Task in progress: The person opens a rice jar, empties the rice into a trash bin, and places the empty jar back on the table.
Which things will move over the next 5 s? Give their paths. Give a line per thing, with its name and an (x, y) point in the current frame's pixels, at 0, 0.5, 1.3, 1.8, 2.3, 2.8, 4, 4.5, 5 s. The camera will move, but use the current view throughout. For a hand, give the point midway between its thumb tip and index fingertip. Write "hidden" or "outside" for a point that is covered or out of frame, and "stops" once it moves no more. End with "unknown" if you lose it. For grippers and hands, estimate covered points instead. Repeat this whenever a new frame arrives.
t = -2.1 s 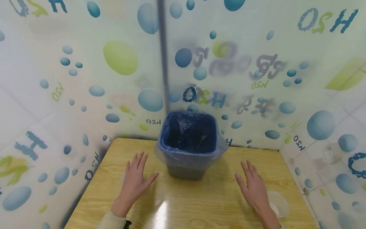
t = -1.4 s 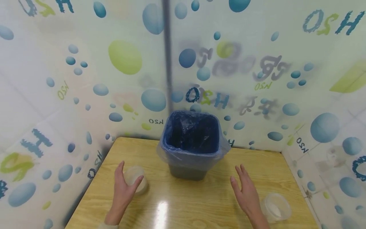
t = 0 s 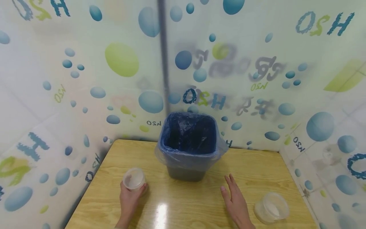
clear plastic jar of rice: (135, 181) (139, 178) (163, 183) (183, 192) (190, 192) (191, 193) (189, 190) (190, 190) (191, 188)
clear round jar lid: (134, 178) (139, 176) (165, 180) (186, 191) (195, 191) (197, 191) (201, 188) (201, 188) (203, 184)
left hand: (134, 181) (139, 178) (163, 184) (180, 192) (188, 193) (190, 193) (188, 191) (188, 189) (188, 187)
right hand: (221, 181) (222, 180) (224, 174) (213, 180) (195, 186) (189, 187) (193, 183) (193, 183) (195, 177)

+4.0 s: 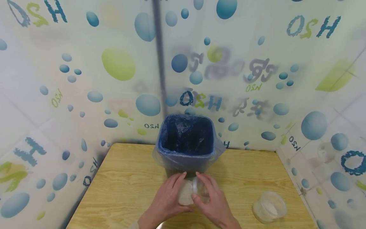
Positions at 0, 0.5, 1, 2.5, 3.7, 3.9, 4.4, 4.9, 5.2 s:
clear round jar lid: (200, 189) (199, 189) (201, 184) (202, 183) (202, 187) (201, 186) (201, 180) stops
right hand: (192, 184) (191, 184) (193, 178) (193, 178) (194, 188) (194, 189) (196, 175) (194, 178) (194, 180)

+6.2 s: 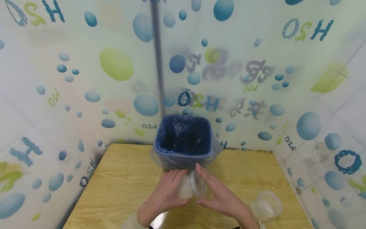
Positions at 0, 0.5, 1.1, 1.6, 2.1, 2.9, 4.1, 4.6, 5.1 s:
right hand: (193, 184) (193, 173) (192, 177) (192, 181) (193, 184) (194, 176) (190, 179) (191, 184) (192, 182)

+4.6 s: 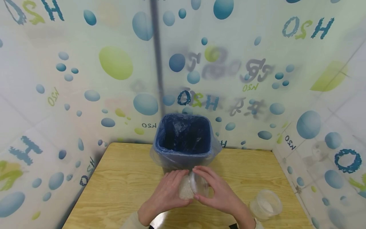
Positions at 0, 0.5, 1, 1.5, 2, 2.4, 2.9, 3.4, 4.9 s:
right hand: (191, 183) (192, 181) (192, 172) (191, 176) (192, 181) (193, 181) (193, 175) stops

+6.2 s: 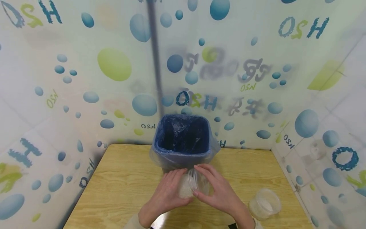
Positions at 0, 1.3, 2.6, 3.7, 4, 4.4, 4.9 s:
clear round jar lid: (199, 181) (216, 178) (218, 183) (218, 185) stops
left hand: (186, 185) (182, 184) (179, 183) stops
right hand: (191, 179) (209, 173) (210, 179) (210, 181) (211, 180) (216, 168) (219, 153)

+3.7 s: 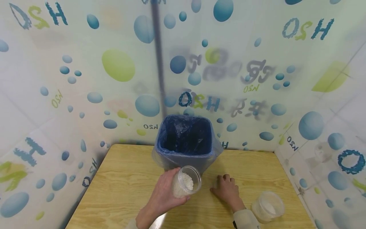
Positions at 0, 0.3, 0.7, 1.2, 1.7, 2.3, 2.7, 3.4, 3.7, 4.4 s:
clear plastic jar of rice: (185, 183) (185, 182) (185, 182) (185, 181) (184, 181) (181, 179) (176, 177) (158, 170) (152, 162) (151, 147)
blue trash bin with plastic liner: (185, 148) (185, 148) (185, 148) (185, 148) (185, 148) (185, 148) (185, 149) (185, 148) (187, 150) (190, 153)
left hand: (181, 184) (181, 184) (181, 184) (180, 184) (179, 183) (176, 181) (171, 178) (154, 172) (148, 164) (145, 149)
right hand: (212, 183) (213, 181) (218, 169) (222, 154) (211, 144) (209, 143) (207, 142) (207, 143) (210, 144) (213, 147)

